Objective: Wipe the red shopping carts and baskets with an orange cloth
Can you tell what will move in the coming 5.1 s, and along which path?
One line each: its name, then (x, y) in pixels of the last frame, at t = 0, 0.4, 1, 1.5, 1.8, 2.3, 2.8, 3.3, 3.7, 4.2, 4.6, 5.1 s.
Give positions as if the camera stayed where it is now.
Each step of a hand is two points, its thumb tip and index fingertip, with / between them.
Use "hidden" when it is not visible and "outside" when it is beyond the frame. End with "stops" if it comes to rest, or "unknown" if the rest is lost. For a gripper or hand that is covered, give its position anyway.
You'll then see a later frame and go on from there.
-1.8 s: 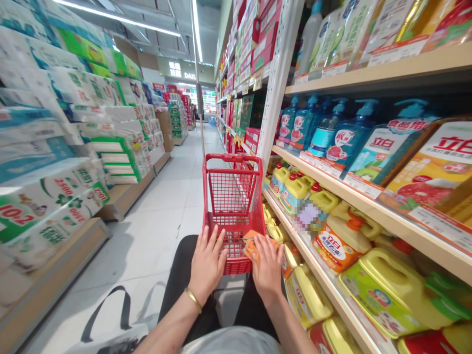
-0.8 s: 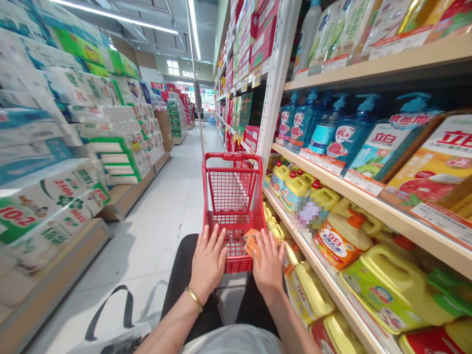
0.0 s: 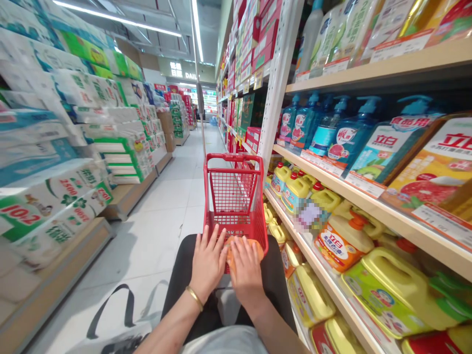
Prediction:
orange cloth: (246, 252) (250, 246) (244, 253) (250, 250) (258, 243) (259, 244) (258, 244) (260, 242) (250, 250) (248, 251) (244, 253) (244, 253)
right hand: (234, 258)/(232, 240) (248, 254)/(249, 236) (234, 260)/(230, 242) (241, 257)/(239, 239) (259, 252)/(260, 235) (260, 252)/(262, 234) (260, 253)/(260, 235) (261, 252)/(264, 234) (247, 258)/(246, 240) (245, 259)/(243, 241) (233, 263)/(231, 245) (232, 265)/(228, 246)

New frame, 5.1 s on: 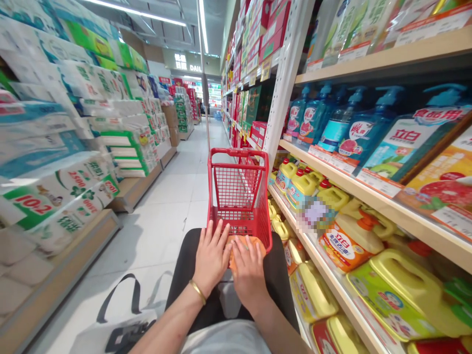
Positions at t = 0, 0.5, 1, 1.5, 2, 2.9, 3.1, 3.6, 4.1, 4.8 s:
orange cloth: (247, 250) (247, 249) (248, 249) (251, 247) (249, 248) (263, 240) (249, 250) (246, 249) (247, 248) (258, 245)
right hand: (235, 261)/(232, 242) (238, 258)/(233, 240) (237, 257)/(233, 240) (241, 256)/(238, 238) (239, 259)/(237, 241) (264, 253)/(266, 234) (239, 262)/(235, 244) (236, 262)/(230, 244) (241, 260)/(237, 240) (260, 255)/(256, 235)

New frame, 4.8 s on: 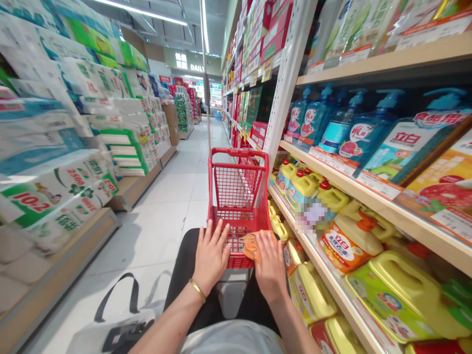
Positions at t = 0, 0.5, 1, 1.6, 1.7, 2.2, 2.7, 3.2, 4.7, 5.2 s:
orange cloth: (258, 245) (256, 246) (257, 246) (265, 243) (264, 241) (269, 240) (264, 243) (265, 241) (264, 240) (261, 239)
right hand: (260, 255)/(257, 236) (258, 256)/(256, 237) (259, 256)/(258, 238) (267, 254)/(268, 235) (263, 254)/(265, 236) (268, 254)/(273, 236) (265, 257)/(267, 237) (265, 256)/(268, 237) (267, 250)/(269, 231) (260, 237)/(268, 219)

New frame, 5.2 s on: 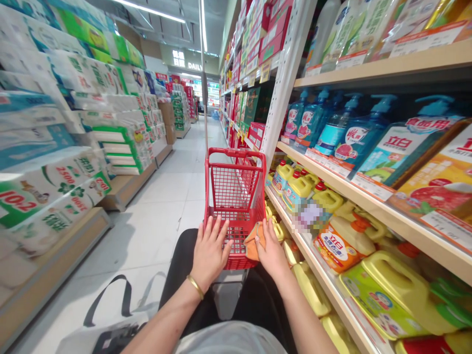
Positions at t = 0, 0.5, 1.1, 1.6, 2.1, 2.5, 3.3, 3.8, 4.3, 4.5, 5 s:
orange cloth: (257, 240) (256, 227) (248, 253) (250, 253) (239, 253) (238, 253) (262, 245) (263, 244) (263, 244) (248, 251) (247, 252)
left hand: (229, 241)/(228, 222) (230, 242)/(228, 222) (225, 243)/(228, 224) (226, 243)/(229, 224) (225, 243)/(229, 224) (226, 244)/(230, 225) (230, 244)/(232, 225) (230, 245)/(232, 225) (229, 244)/(232, 225) (227, 246)/(230, 226) (230, 252)/(232, 232)
right hand: (256, 238)/(264, 220) (256, 219)/(263, 206) (253, 254)/(253, 233) (254, 252)/(255, 233) (235, 258)/(241, 234) (233, 252)/(231, 236) (261, 248)/(262, 231) (262, 247)/(260, 234) (264, 244)/(264, 230) (235, 253)/(232, 238) (235, 256)/(231, 242)

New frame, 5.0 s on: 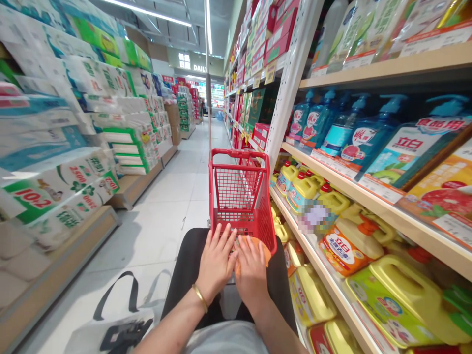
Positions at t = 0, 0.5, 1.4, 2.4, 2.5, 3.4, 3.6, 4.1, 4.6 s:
orange cloth: (251, 252) (251, 251) (257, 250) (258, 247) (252, 251) (266, 245) (251, 248) stops
right hand: (240, 256)/(236, 242) (238, 256)/(234, 241) (253, 251)/(251, 236) (255, 250)/(255, 235) (239, 255)/(236, 239) (262, 247)/(261, 232) (239, 253)/(237, 237) (240, 253)/(237, 238) (239, 254)/(234, 240)

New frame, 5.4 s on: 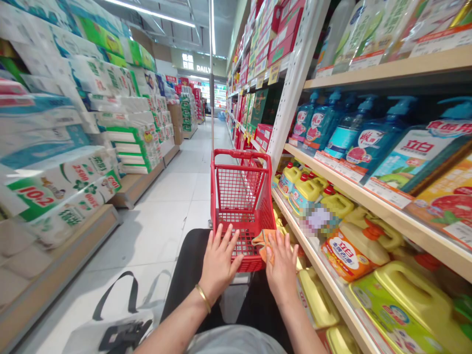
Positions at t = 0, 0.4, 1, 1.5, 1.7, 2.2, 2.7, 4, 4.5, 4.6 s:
orange cloth: (268, 246) (264, 251) (269, 246) (270, 248) (262, 253) (262, 251) (265, 249) (255, 252) (253, 252) (258, 252)
right hand: (268, 250)/(268, 235) (259, 251)/(258, 236) (270, 248)/(268, 234) (268, 248)/(267, 234) (252, 253)/(249, 237) (255, 251)/(253, 237) (260, 252)/(258, 236) (245, 257)/(241, 241) (240, 259)/(236, 242) (254, 253)/(253, 237)

